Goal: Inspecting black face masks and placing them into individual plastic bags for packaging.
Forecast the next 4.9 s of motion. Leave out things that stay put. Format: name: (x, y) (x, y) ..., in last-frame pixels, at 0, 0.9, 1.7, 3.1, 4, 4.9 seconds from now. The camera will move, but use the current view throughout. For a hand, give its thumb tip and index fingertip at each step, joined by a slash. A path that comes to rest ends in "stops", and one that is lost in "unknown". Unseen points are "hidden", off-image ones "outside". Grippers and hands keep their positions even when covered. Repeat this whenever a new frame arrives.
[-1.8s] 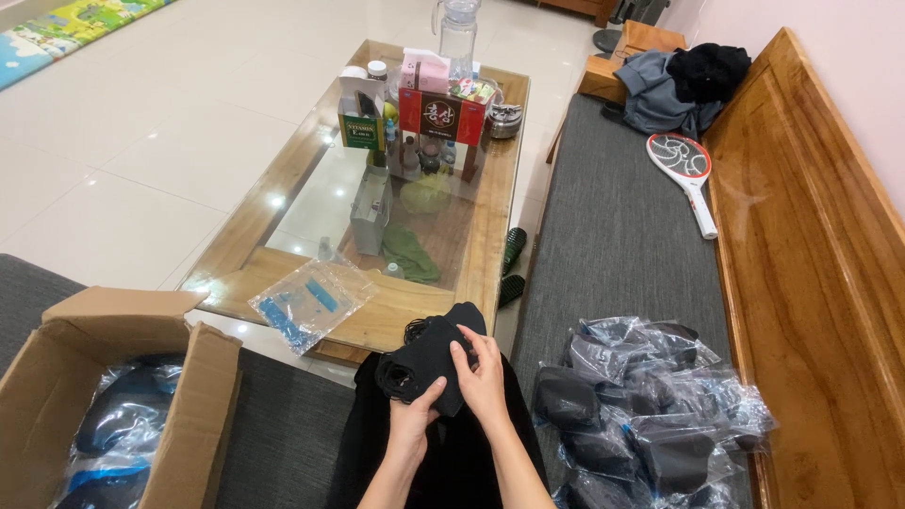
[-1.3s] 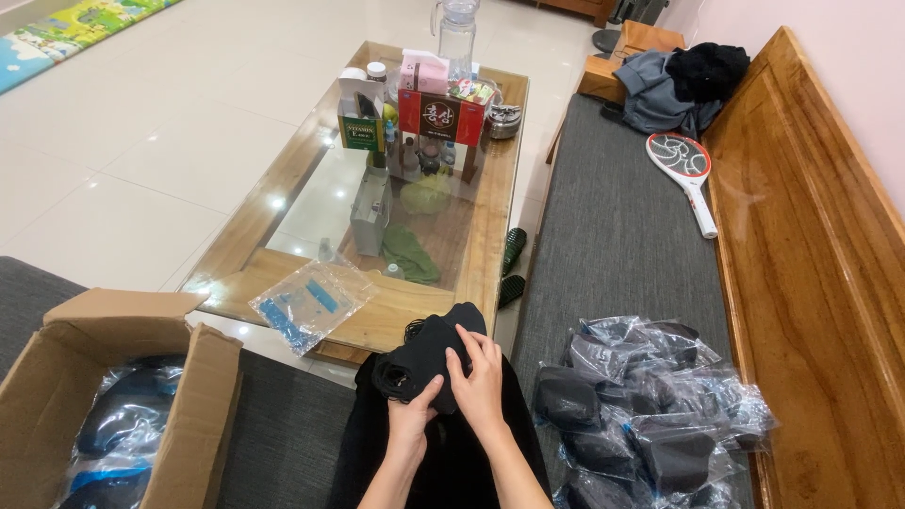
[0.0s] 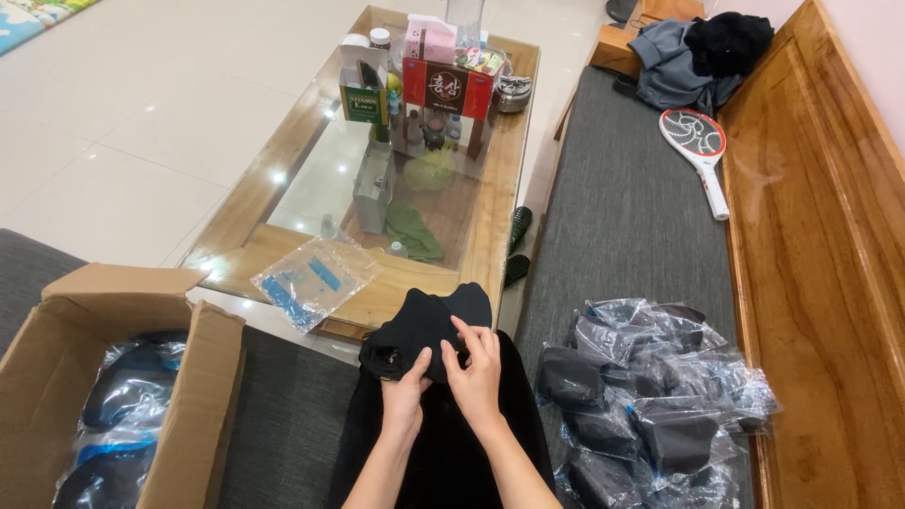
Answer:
black face mask: (417, 331) (421, 324) (460, 313) (469, 302) stops
black face mask: hidden hidden (398, 340) (432, 340) (427, 336) (424, 318)
left hand: (431, 351)/(415, 335) (431, 356)/(415, 340) (409, 355)/(384, 345) (444, 365)/(432, 345) (441, 364)/(431, 348) (422, 356)/(404, 340)
right hand: (445, 343)/(450, 319) (447, 342)/(450, 337) (476, 327)/(485, 322) (451, 349)/(462, 319) (452, 350)/(457, 340) (459, 324)/(457, 322)

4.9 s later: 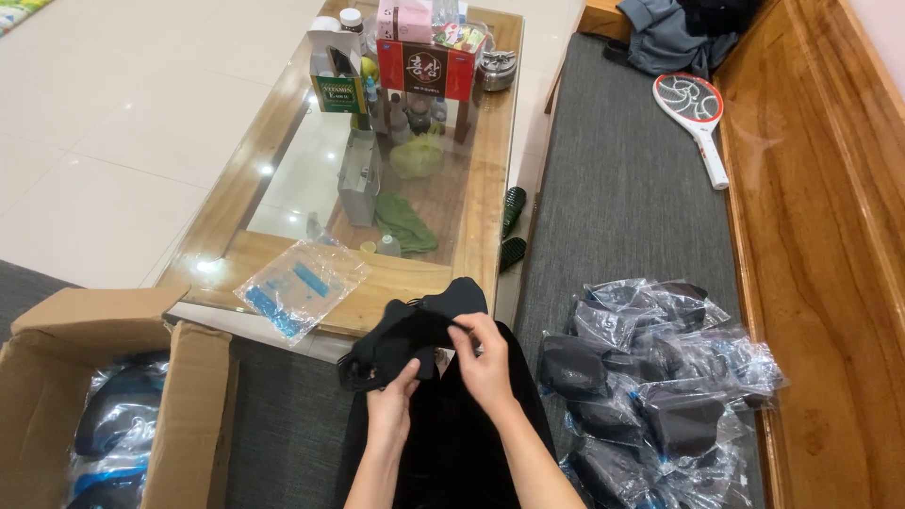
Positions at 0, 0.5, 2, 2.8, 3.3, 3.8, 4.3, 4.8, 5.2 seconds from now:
stack of black face masks: (379, 359) (370, 352) (399, 349) (418, 361) (400, 359) (385, 356) (360, 358) (380, 351) (387, 350)
black face mask: (414, 328) (451, 312) (454, 308) (456, 303) (456, 303) (456, 303) hidden hidden hidden
black face mask: hidden (377, 342) (404, 340) (432, 344) (423, 331) (404, 335) (449, 308) stops
black face mask: hidden hidden hidden hidden hidden hidden (367, 346) (387, 341) (394, 340)
left hand: (418, 361)/(399, 343) (400, 359)/(376, 348) (424, 355)/(401, 337) (452, 371)/(437, 346) (440, 361)/(422, 343) (425, 361)/(409, 343) (385, 360)/(365, 350) (407, 359)/(389, 345) (409, 357)/(384, 340)
right hand: (454, 328)/(451, 326) (473, 317)/(479, 315) (470, 319)/(473, 305) (446, 330)/(447, 309) (435, 342)/(443, 335) (434, 349)/(433, 345) (474, 325)/(474, 328) (472, 331)/(482, 312) (470, 331)/(478, 314)

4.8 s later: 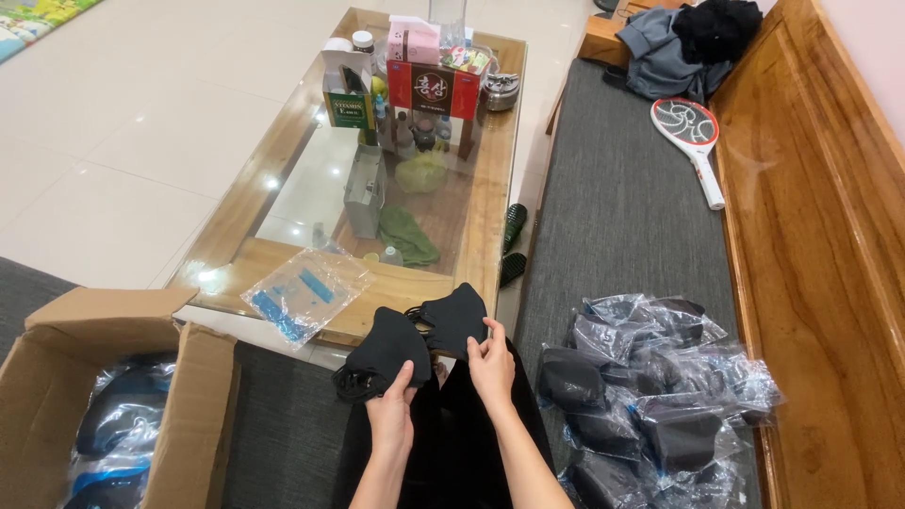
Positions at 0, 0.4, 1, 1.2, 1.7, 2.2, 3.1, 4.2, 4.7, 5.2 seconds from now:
stack of black face masks: (383, 356) (390, 355) (418, 369) (420, 371) (413, 372) (388, 362) (374, 357) (389, 355) (398, 357) (419, 369)
black face mask: (390, 346) (396, 345) (426, 355) (430, 356) (430, 351) (406, 340) (453, 318) (450, 318) (455, 318) (458, 309)
black face mask: hidden hidden hidden hidden hidden hidden (382, 347) (396, 345) (405, 347) (431, 353)
left hand: (410, 364)/(391, 351) (412, 362)/(387, 345) (445, 376)/(429, 352) (448, 379)/(434, 354) (447, 378)/(434, 358) (422, 364)/(407, 346) (399, 364)/(371, 352) (411, 360)/(388, 345) (420, 362)/(399, 343) (448, 376)/(430, 347)
right hand: (473, 340)/(483, 321) (471, 339)/(480, 324) (455, 336)/(457, 318) (453, 338)/(453, 319) (448, 342)/(453, 342) (432, 359)/(431, 353) (474, 336)/(475, 330) (473, 336)/(474, 336) (478, 332)/(474, 331) (448, 341)/(452, 321)

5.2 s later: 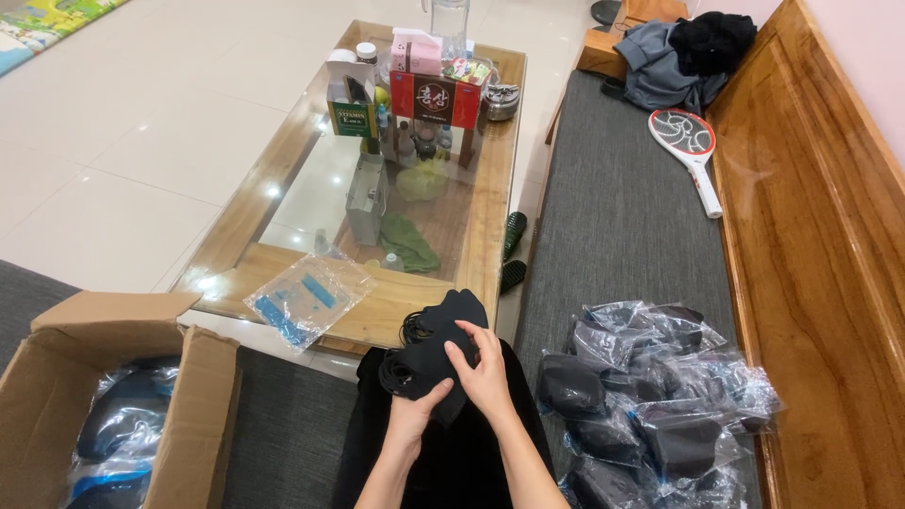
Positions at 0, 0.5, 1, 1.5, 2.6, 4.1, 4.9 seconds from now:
stack of black face masks: (421, 373) (416, 375) (388, 366) (389, 367) (383, 360) (418, 372) (399, 370)
black face mask: (433, 358) (434, 355) (407, 348) (419, 335) (452, 322) (459, 311) (459, 311)
black face mask: hidden hidden hidden hidden (390, 349) (429, 358) (426, 349)
left hand: (450, 380)/(432, 352) (450, 381)/(433, 357) (419, 366)/(399, 350) (427, 370)/(402, 350) (411, 367)/(388, 358) (447, 377)/(430, 354) (439, 372)/(426, 356)
right hand: (450, 346)/(454, 326) (450, 348)/(455, 348) (427, 367)/(431, 359) (448, 348)/(451, 346) (479, 339)/(486, 334) (451, 343)/(452, 323) (440, 357)/(446, 359)

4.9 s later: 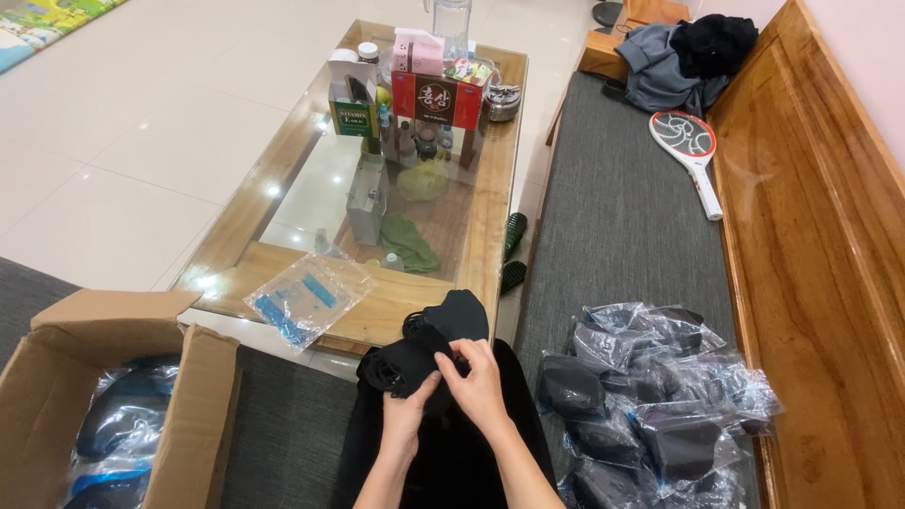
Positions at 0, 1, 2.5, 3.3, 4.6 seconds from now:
stack of black face masks: (399, 370) (365, 366) (398, 361) (409, 368) (400, 370)
black face mask: (426, 349) (448, 320) (455, 322) (462, 311) (462, 311)
black face mask: hidden (373, 354) (405, 352) (422, 354) (424, 345)
left hand: (438, 373)/(425, 357) (391, 367)/(376, 367) (419, 367)/(400, 354) (436, 372)/(419, 357) (434, 372)/(421, 356)
right hand: (439, 358)/(445, 359) (470, 338)/(471, 342) (464, 346)/(470, 331) (457, 341)/(454, 326) (439, 358)/(442, 352)

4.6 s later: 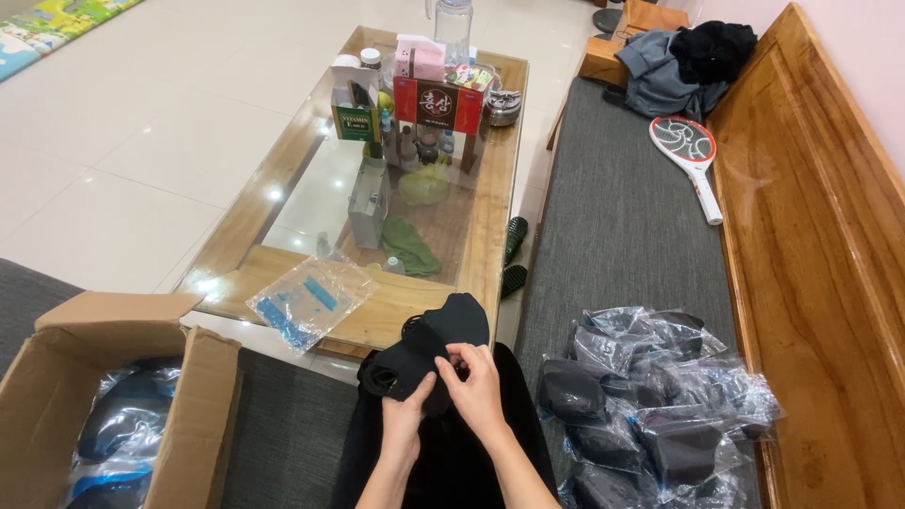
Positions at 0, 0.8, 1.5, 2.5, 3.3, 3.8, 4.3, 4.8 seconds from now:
stack of black face masks: (400, 373) (381, 367) (375, 369) (405, 367) (417, 378) (400, 376) (400, 372) (383, 366)
black face mask: (424, 348) (451, 325) (453, 327) (462, 315) (462, 315) (462, 315) (462, 315) hidden
black face mask: hidden (388, 357) (382, 358) (418, 356) (431, 361) (426, 352) (424, 343) (450, 323)
left hand: (434, 375)/(422, 359) (402, 372)/(390, 366) (398, 372)/(379, 365) (428, 371)/(414, 357) (445, 384)/(434, 366) (435, 376)/(424, 365) (433, 377)/(422, 365) (405, 373)/(395, 374)
right hand: (439, 361)/(443, 355) (475, 333)/(478, 341) (477, 336)/(480, 341) (454, 341)/(453, 335) (449, 350)/(455, 343) (441, 356)/(446, 352) (440, 358)/(444, 364) (467, 329)/(472, 328)

